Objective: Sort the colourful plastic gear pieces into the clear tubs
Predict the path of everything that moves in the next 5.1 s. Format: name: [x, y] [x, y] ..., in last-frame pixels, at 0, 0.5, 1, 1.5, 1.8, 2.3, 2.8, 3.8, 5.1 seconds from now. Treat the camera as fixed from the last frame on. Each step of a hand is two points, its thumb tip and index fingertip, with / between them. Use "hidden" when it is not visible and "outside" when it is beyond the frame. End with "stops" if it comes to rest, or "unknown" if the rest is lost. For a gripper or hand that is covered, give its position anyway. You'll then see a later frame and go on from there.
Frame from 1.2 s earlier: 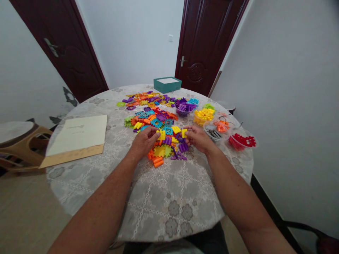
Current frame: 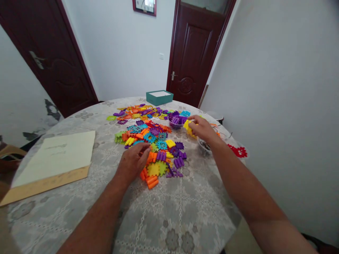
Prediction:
left hand: [150, 150]/[151, 147] [150, 153]/[152, 150] [150, 153]/[152, 151] [149, 153]/[151, 150] [150, 154]/[152, 152] [151, 155]/[153, 152] [159, 156]/[158, 154] [118, 147]/[117, 144] [120, 147]/[121, 146]
right hand: [190, 125]/[186, 120] [192, 116]/[196, 115] [195, 117]/[198, 116] [180, 145]/[175, 144] [183, 151]/[181, 151] [184, 155]/[181, 152] [178, 166]/[174, 163] [184, 113]/[184, 113] [180, 114]/[180, 114]

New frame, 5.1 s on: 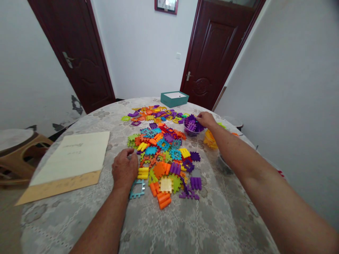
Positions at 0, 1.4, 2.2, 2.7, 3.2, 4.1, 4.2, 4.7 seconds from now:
dark purple gear: [195, 156] [195, 156] [195, 156] [197, 157] [198, 155] [198, 116] [196, 113] hidden
left hand: [133, 153]/[134, 150] [136, 153]/[136, 150] [137, 154]/[137, 151] [137, 153]/[138, 151] [137, 154]/[138, 152] stops
right hand: [197, 119]/[198, 118] [192, 166]/[191, 164] [190, 180]/[194, 185] [199, 156]/[196, 152] [199, 157]/[199, 152] [198, 118]/[199, 117] [195, 116]/[197, 115] [200, 116]/[198, 115]

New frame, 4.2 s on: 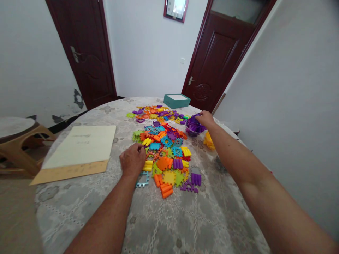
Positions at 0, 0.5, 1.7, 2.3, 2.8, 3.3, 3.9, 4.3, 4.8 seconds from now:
purple ridged piece: [196, 179] [196, 179] [197, 181] [201, 171] [209, 121] hidden hidden hidden hidden
purple ridged piece: [177, 164] [177, 164] [198, 176] [205, 168] [209, 121] hidden hidden hidden hidden
grey square gear: [195, 170] [195, 170] [195, 170] [195, 170] [195, 170] [195, 170] [195, 170] [197, 172] [229, 157]
left hand: [142, 149]/[143, 148] [142, 149]/[144, 149] [149, 149]/[151, 148] stops
right hand: [197, 118]/[198, 117] [202, 118]/[200, 117] [200, 182]/[198, 181] [202, 174]/[198, 167] [209, 120]/[210, 121] unknown

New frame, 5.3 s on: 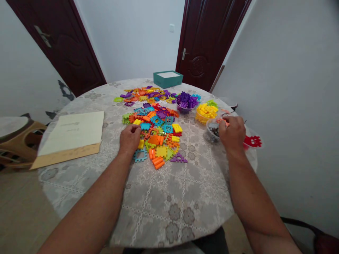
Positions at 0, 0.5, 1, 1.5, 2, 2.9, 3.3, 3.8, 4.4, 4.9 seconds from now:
purple triangular piece: [179, 158] [179, 157] [184, 148] [189, 116] [184, 106] hidden hidden hidden hidden hidden
left hand: [140, 129]/[141, 128] [142, 130]/[143, 129] [142, 129]/[144, 128] [138, 128]/[140, 128] [139, 128]/[141, 128] [139, 128]/[141, 128] [139, 128]/[141, 128] [151, 128]/[150, 126] [141, 127]/[140, 123] [143, 128]/[141, 123]
right hand: [222, 123]/[221, 119] [182, 162]/[180, 156] [187, 149]/[186, 152] [190, 119]/[188, 111] [190, 104]/[188, 103] [171, 121]/[168, 116] [175, 122]/[173, 122] [171, 128]/[167, 124] [167, 132]/[165, 125] [172, 132]/[170, 129]

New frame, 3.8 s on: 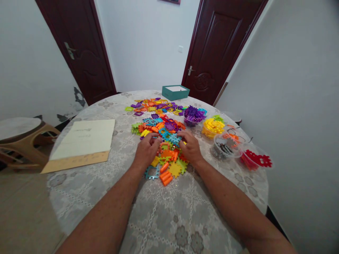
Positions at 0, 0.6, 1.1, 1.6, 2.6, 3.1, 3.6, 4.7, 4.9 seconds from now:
bunch of blue gears: hidden [153, 137] [154, 139] [155, 138] [171, 138] [181, 135] [170, 138] [166, 139] [153, 137]
left hand: [161, 139]/[160, 137] [151, 138]/[150, 133] [153, 138]/[151, 134] [153, 138]/[151, 133] [165, 140]/[163, 136] [157, 137]/[156, 135] [166, 141]/[163, 136] [167, 143]/[163, 138] [156, 137]/[153, 134]
right hand: [180, 141]/[176, 136] [175, 144]/[173, 136] [180, 145]/[178, 141] [186, 132]/[188, 132] [175, 141]/[175, 140] [183, 134]/[184, 135] [172, 141]/[171, 139] [173, 142]/[170, 139] [184, 139]/[181, 137]

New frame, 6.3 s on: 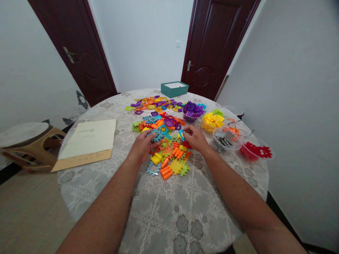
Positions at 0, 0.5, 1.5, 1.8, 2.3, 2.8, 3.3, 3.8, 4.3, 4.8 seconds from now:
bunch of blue gears: [157, 135] [162, 137] [160, 145] [163, 144] [162, 141] [166, 139] [165, 139] [197, 114] [206, 98] [200, 104]
blue gear with hole: [181, 135] [175, 139] [159, 150] [161, 150] [163, 145] hidden hidden hidden hidden hidden
left hand: [157, 133]/[155, 131] [164, 142]/[162, 134] unknown
right hand: [184, 135]/[182, 132] [170, 139]/[168, 136] [166, 146]/[163, 139] [170, 144]/[168, 139] [167, 142]/[166, 139] [170, 138]/[171, 136] [167, 142]/[165, 135] [198, 112]/[197, 112] [205, 99]/[207, 96] [214, 97]/[212, 94]

